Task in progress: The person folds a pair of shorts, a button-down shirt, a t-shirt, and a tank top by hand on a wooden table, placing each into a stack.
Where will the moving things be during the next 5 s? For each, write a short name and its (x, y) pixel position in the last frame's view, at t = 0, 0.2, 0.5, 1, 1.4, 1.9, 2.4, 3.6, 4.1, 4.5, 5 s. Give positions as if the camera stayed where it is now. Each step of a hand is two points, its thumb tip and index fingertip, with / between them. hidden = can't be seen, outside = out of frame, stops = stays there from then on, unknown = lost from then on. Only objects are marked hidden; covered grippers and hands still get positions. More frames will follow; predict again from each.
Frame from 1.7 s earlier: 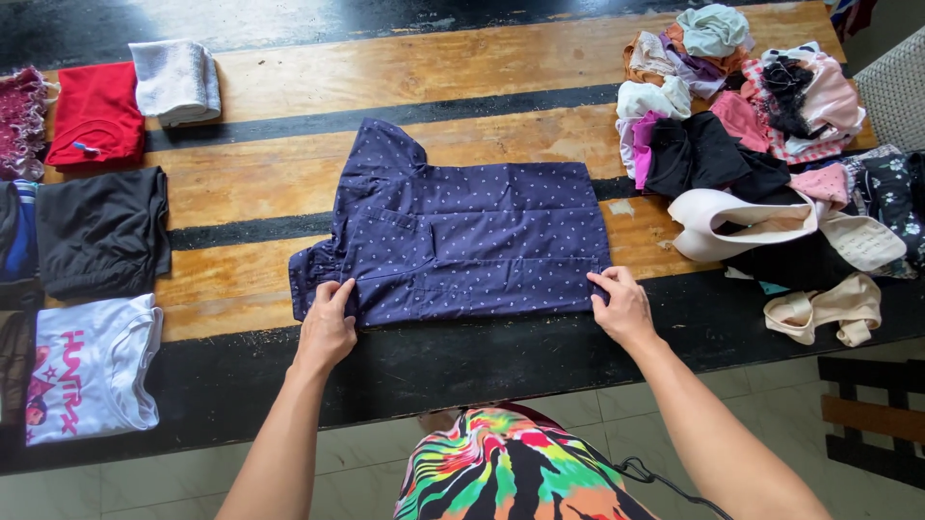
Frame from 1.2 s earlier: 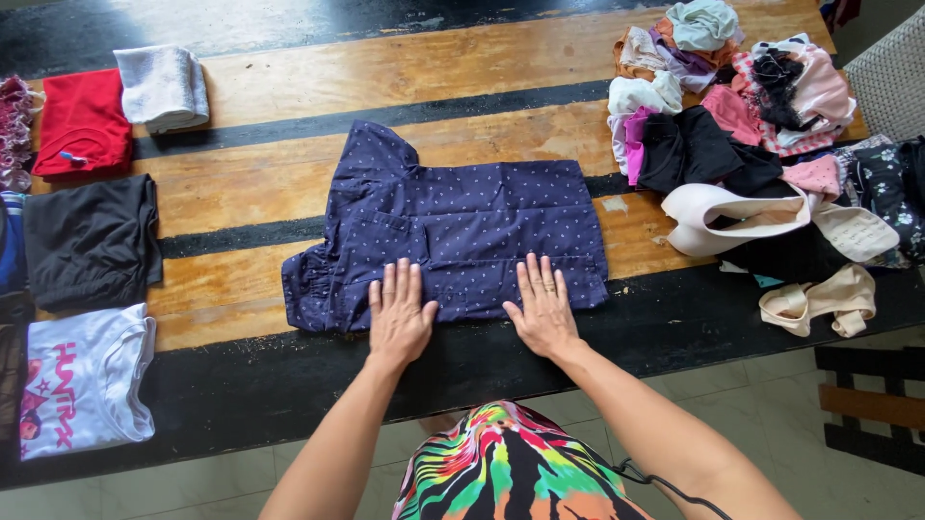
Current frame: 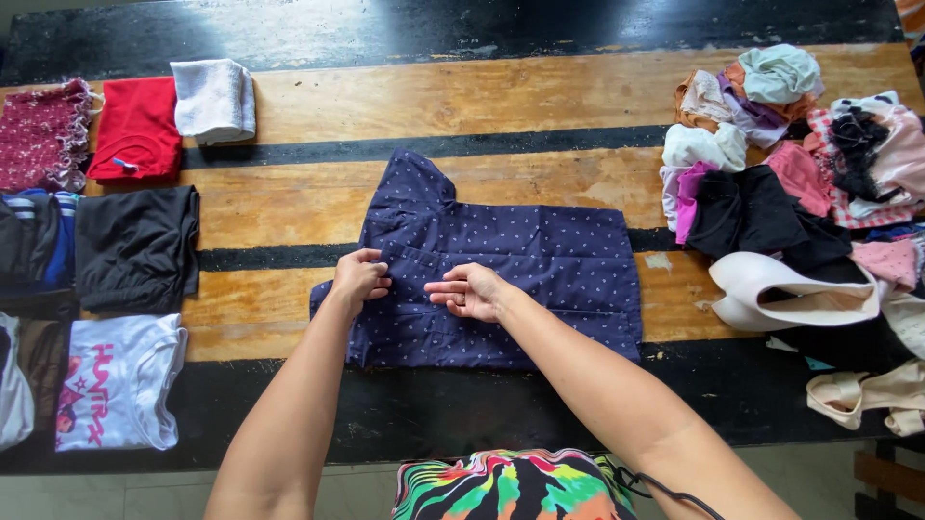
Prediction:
navy dotted button-down shirt: (488, 280) (481, 277) (474, 283) (466, 292) (484, 284) (489, 285) (483, 296) (472, 305) (468, 308) stops
left hand: (384, 269)/(382, 256) (377, 276)/(379, 270) (357, 335)/(367, 330) (348, 285)/(355, 268) (372, 198)/(356, 181) (394, 179)/(399, 169) (371, 315)/(378, 307) (379, 301)/(367, 258) (370, 373)/(385, 342) (373, 353)/(374, 338) (368, 288)/(356, 272)
right hand: (448, 274)/(437, 282) (448, 285)/(445, 284) (446, 340)/(435, 323) (481, 304)/(477, 296) (602, 222)/(612, 198) (609, 215)/(607, 212) (621, 280)/(618, 276) (420, 344)/(420, 295) (431, 343)/(417, 329) (436, 332)/(428, 325) (432, 292)/(448, 281)

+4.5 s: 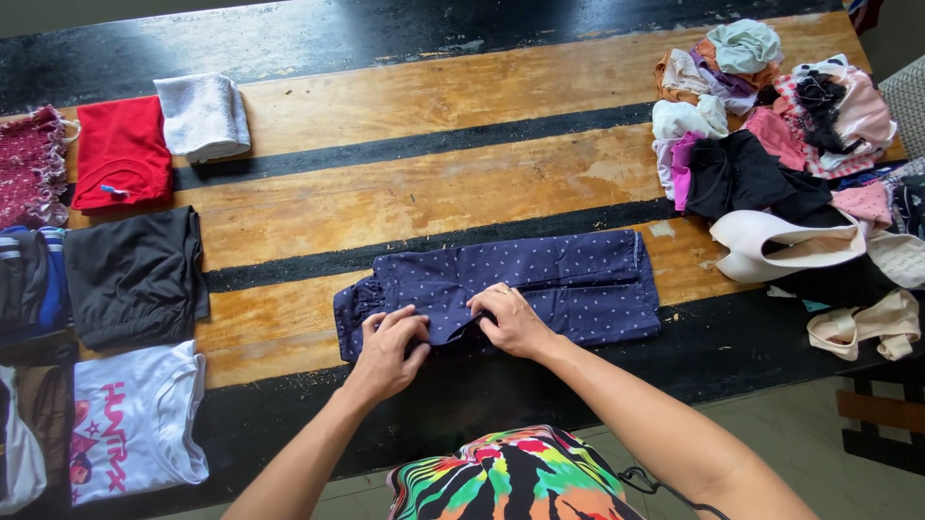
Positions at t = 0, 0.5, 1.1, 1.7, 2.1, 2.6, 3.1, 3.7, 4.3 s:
navy dotted button-down shirt: (506, 289) (502, 297) (502, 297) (512, 294) (513, 296) (504, 299) (503, 297) (505, 297) (438, 304)
left hand: (424, 351)/(424, 336) (408, 288)/(393, 273) (428, 300)/(433, 274) (491, 308)/(478, 264) (509, 304)/(485, 260) (593, 304)/(565, 261) (592, 304)/(564, 261) (521, 283)/(517, 260) (418, 300)/(413, 285)
right hand: (484, 322)/(476, 317) (470, 286)/(485, 274) (571, 259)/(578, 251) (636, 248)/(653, 253) (633, 264)/(662, 249) (624, 275)/(640, 271) (629, 274)/(634, 260) (629, 259)/(621, 244) (422, 307)/(406, 290)

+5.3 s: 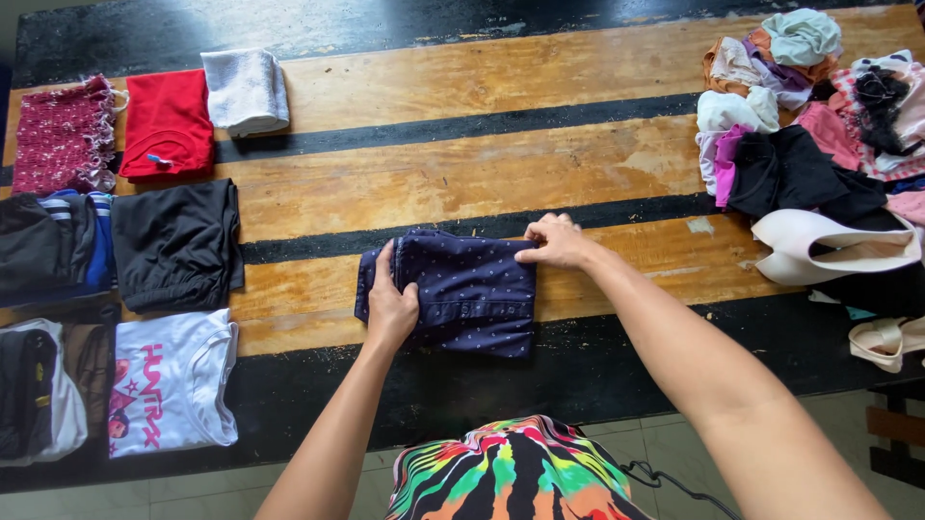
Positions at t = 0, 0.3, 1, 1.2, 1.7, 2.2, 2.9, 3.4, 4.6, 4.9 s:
navy dotted button-down shirt: (455, 293) (448, 287) (428, 282) (432, 274) (428, 265) (436, 267) (422, 266) (449, 221) (450, 277) (451, 280)
left hand: (410, 283)/(390, 239) (396, 271)/(381, 216) (367, 251)/(360, 214) (372, 235)/(370, 198) (389, 233)/(388, 195) (412, 271)/(390, 225) (413, 283)/(407, 272) (413, 215)/(437, 208) (402, 259)/(389, 258) (409, 259)/(390, 249)
right hand: (519, 261)/(530, 248) (513, 272)/(525, 263) (502, 260)/(513, 255) (509, 255)/(516, 255) (478, 261)/(490, 233) (455, 322)/(477, 263) (475, 280)/(476, 273) (448, 317)/(420, 290) (484, 271)/(483, 252) (479, 245)/(482, 230)

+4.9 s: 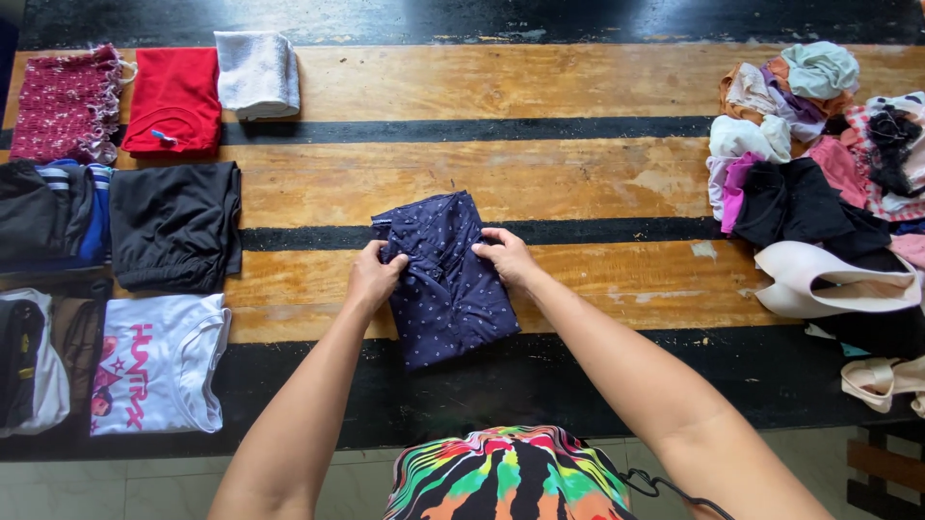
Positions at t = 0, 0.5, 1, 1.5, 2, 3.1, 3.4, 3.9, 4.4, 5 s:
navy dotted button-down shirt: (444, 279) (441, 271) (434, 266) (434, 263) (433, 262) (431, 266) (456, 277) (427, 306) (425, 313) (330, 358)
left hand: (403, 253)/(385, 242) (398, 246)/(371, 211) (413, 234)/(423, 218) (425, 225)/(420, 214) (414, 222)/(414, 215) (423, 274)/(411, 240) (446, 305)/(414, 269) (392, 338)/(359, 319) (399, 331)/(382, 322) (315, 361)/(299, 340)
right hand: (475, 246)/(480, 232) (468, 247)/(490, 231) (440, 272)/(458, 264) (444, 269)/(460, 261) (441, 262)/(444, 257) (487, 289)/(480, 246) (508, 273)/(512, 235) (497, 323)/(493, 327) (461, 302)/(472, 295) (391, 338)/(399, 321)

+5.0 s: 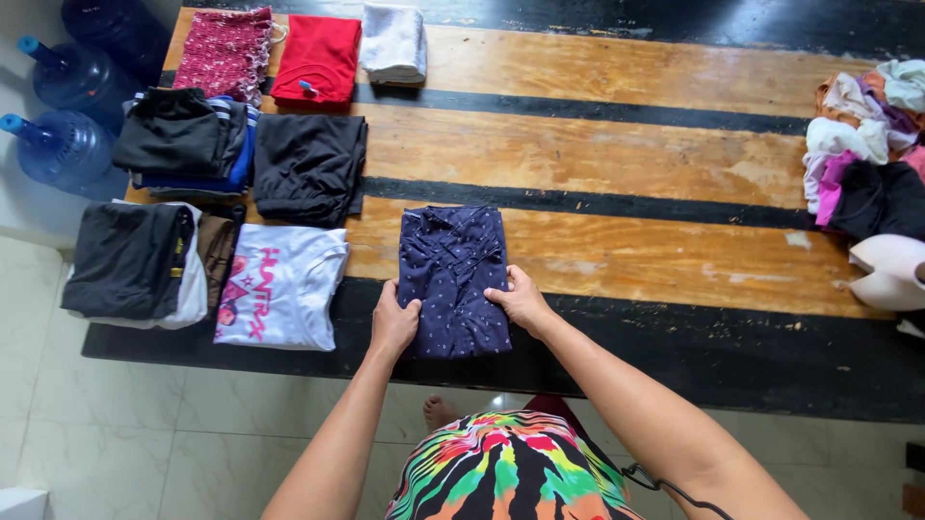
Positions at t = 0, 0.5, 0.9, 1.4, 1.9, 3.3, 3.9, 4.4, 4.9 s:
navy dotted button-down shirt: (454, 282) (434, 280) (429, 249) (407, 200) (380, 198) (380, 198) (380, 198) (380, 198) (412, 197)
folded red shirt: (317, 61) (317, 61) (317, 61) (317, 61) (317, 61) (321, 93) (411, 192) (436, 231) (437, 232)
left hand: (415, 301)/(401, 281) (399, 300)/(406, 264) (398, 277)/(399, 234) (375, 242)/(377, 193) (310, 157)/(309, 128) (305, 121)/(312, 89) (391, 230)/(396, 190) (396, 263)/(381, 226) (407, 229)/(393, 205)
right hand: (486, 291)/(492, 278) (479, 292)/(486, 277) (472, 270)/(479, 246) (454, 235)/(463, 206) (418, 187)/(444, 154) (347, 120)/(348, 100) (439, 239)/(453, 193) (460, 277)/(486, 245) (458, 233)/(464, 230)

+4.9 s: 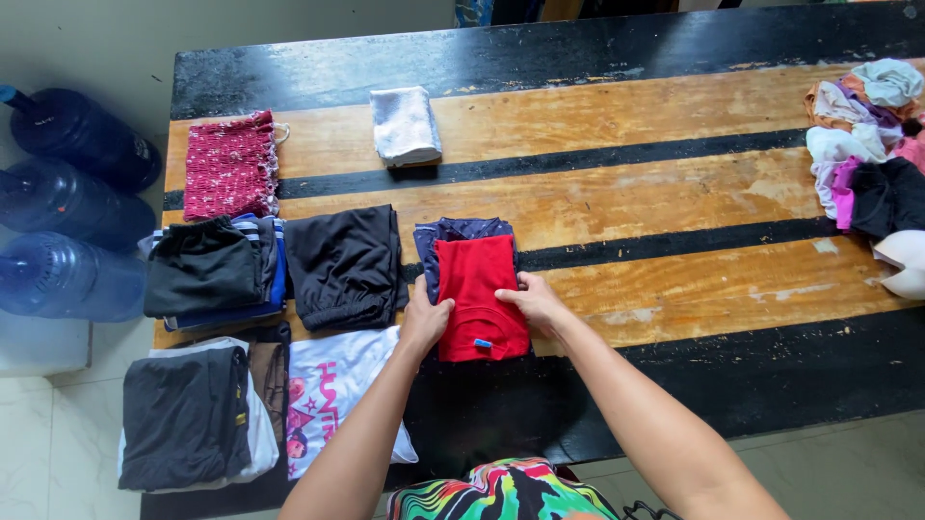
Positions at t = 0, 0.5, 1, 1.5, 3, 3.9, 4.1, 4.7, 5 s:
navy dotted button-down shirt: (470, 279) (355, 189) (303, 129) (330, 126) (330, 146) stops
folded red shirt: (480, 298) (384, 212) (329, 150) (344, 137) (332, 146) stops
left hand: (449, 300)/(426, 277) (348, 219)/(325, 187) (293, 163)/(268, 121) (311, 164)/(312, 134) (334, 191)/(312, 140) (557, 251)/(578, 210) (602, 263)/(629, 225) (709, 263)/(747, 237) (730, 243)/(770, 215)
right hand: (497, 293)/(498, 287) (414, 222)/(423, 176) (369, 178)/(351, 135) (379, 160)/(365, 120) (376, 201)/(389, 158) (605, 280)/(635, 240) (653, 293)/(687, 256) (760, 293)/(803, 266) (779, 266)/(821, 237)

